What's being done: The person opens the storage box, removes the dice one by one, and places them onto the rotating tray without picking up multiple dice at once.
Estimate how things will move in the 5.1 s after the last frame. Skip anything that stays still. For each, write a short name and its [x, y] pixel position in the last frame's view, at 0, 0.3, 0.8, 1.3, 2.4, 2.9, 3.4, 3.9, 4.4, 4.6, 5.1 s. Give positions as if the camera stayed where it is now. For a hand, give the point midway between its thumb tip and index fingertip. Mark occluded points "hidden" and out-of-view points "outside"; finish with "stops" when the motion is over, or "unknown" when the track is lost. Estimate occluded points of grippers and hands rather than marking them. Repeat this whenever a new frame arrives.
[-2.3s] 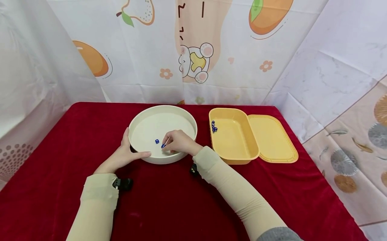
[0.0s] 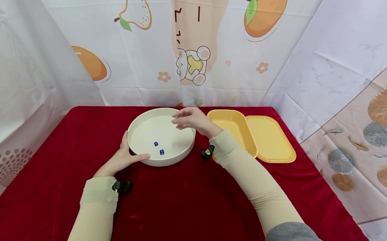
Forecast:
right hand: [170, 120] [183, 112] [200, 108] [209, 113] [212, 120] [211, 122] stops

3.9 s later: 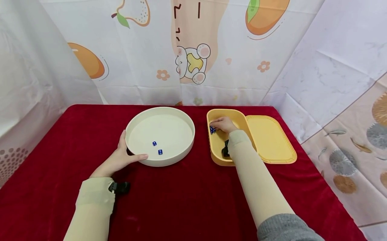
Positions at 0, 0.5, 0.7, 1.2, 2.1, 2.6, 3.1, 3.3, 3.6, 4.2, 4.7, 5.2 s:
small blue die: [211, 125] [211, 124] [211, 124] [212, 123] [216, 104] [209, 98] [198, 99] [193, 103] [187, 110] [175, 126] [168, 135] [165, 137]
right hand: [209, 124] [209, 124] [209, 124] [209, 123] [214, 105] [207, 98] [195, 99] [190, 103] [183, 111] [172, 128] [165, 136] [162, 140]

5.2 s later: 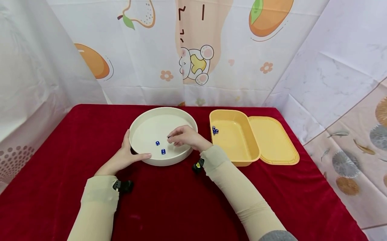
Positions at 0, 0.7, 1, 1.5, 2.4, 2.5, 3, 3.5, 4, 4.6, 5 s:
small blue die: [169, 137] [166, 138] [166, 140] [166, 142] stops
right hand: [165, 140] [162, 141] [161, 143] [162, 145] [162, 146] [162, 146] [161, 143] [163, 135] [172, 123] [198, 108] [208, 111]

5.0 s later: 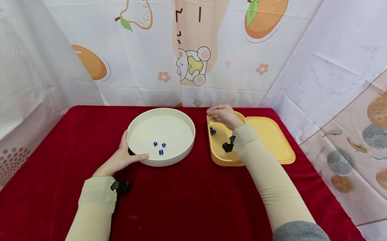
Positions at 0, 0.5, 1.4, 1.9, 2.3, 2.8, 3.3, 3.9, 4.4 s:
right hand: [206, 112] [211, 118] [210, 126] [210, 127] [212, 128] [213, 129] stops

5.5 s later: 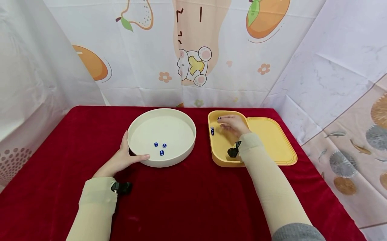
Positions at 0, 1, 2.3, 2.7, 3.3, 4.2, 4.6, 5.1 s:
small blue die: [220, 118] [209, 109] [176, 123] [173, 125] [168, 129] [168, 136] stops
right hand: [218, 120] [206, 112] [173, 124] [169, 126] [164, 131] [164, 139] stops

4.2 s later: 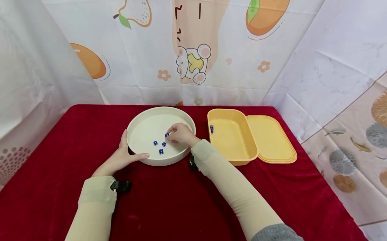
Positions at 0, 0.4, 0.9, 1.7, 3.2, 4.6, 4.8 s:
right hand: [164, 138] [163, 140] [164, 139] [163, 131] [205, 113] [212, 125] [212, 125]

